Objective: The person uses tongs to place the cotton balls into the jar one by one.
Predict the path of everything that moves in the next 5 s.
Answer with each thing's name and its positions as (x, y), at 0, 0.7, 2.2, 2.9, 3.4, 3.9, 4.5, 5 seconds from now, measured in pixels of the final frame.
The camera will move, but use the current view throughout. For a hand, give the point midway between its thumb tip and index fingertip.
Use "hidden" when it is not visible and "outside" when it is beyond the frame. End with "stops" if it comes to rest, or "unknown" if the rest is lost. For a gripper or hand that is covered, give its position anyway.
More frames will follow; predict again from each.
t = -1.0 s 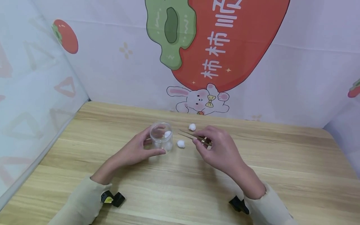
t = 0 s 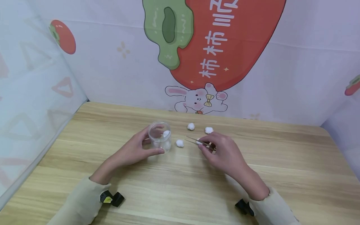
gold metal tweezers: (200, 142) (200, 145) (192, 145) (193, 145) (195, 142) (196, 139) (195, 135) (191, 132)
white cotton ball: (179, 143) (179, 143) (179, 143) (180, 144) (181, 140) (181, 135) (179, 130) (173, 126)
right hand: (199, 147) (198, 149) (192, 149) (193, 149) (195, 145) (195, 142) (194, 139) (188, 134)

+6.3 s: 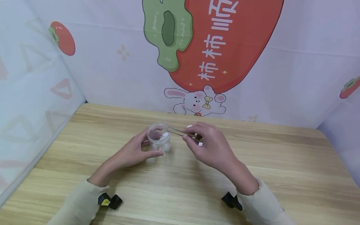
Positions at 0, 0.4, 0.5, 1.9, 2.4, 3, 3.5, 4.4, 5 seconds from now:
gold metal tweezers: (184, 134) (199, 137) (202, 138) (219, 150) (216, 149) (214, 148) (211, 148) stops
right hand: (182, 138) (195, 141) (199, 141) (219, 153) (215, 152) (213, 151) (210, 151) stops

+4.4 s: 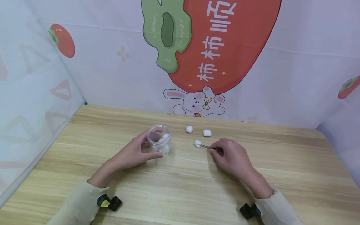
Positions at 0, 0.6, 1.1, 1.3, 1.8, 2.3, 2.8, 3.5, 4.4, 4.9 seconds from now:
gold metal tweezers: (210, 148) (209, 147) (206, 146) (205, 145) (201, 140) (199, 135) (189, 136) (185, 136) (190, 135) (199, 140)
white cotton ball: (197, 144) (195, 142) (191, 141) (188, 139) (184, 134) (179, 128) (169, 130) (165, 130) (156, 139) (156, 139)
right hand: (211, 151) (209, 150) (206, 149) (204, 148) (200, 144) (196, 139) (186, 140) (182, 140) (187, 138) (197, 141)

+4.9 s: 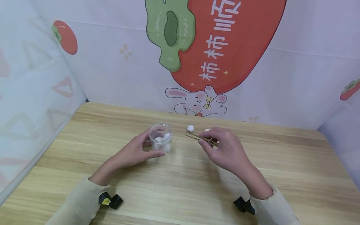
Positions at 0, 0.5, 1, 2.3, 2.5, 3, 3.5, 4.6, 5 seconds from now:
gold metal tweezers: (201, 139) (210, 142) (220, 143) (224, 140) (223, 139) (220, 138) (220, 138) (217, 136) (214, 134)
white cotton ball: (208, 131) (208, 131) (208, 131) (208, 131) (208, 131) (209, 133) (208, 132) (204, 131) (200, 129)
right hand: (199, 141) (207, 144) (217, 146) (224, 142) (223, 141) (220, 140) (219, 141) (217, 139) (213, 138)

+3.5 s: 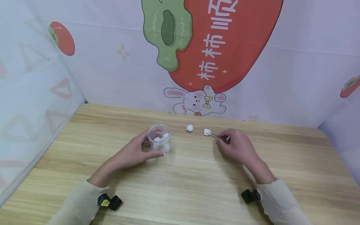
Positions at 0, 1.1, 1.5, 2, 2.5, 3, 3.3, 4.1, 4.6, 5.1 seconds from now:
gold metal tweezers: (219, 137) (216, 135) (213, 134) (206, 131) (201, 129) (189, 131) (185, 132) (183, 136) (193, 133) (201, 133)
white cotton ball: (207, 132) (203, 130) (199, 128) (190, 124) (184, 123) (170, 125) (167, 127) (164, 132) stops
right hand: (218, 141) (216, 138) (212, 138) (204, 134) (198, 133) (187, 134) (182, 136) (182, 140) (191, 136) (198, 137)

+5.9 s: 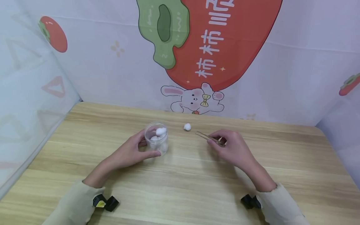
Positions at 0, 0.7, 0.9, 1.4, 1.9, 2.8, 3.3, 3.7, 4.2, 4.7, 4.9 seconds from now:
gold metal tweezers: (210, 139) (209, 136) (208, 134) (204, 131) (200, 130) (199, 130) stops
white cotton ball: (187, 127) (187, 127) (187, 127) (187, 127) (187, 127) (187, 127) (186, 128) (185, 127) (184, 125) (181, 124) (178, 124)
right hand: (209, 142) (208, 138) (206, 137) (203, 133) (199, 133) (198, 133) (198, 134) (198, 133) (199, 132) (197, 132) (194, 132)

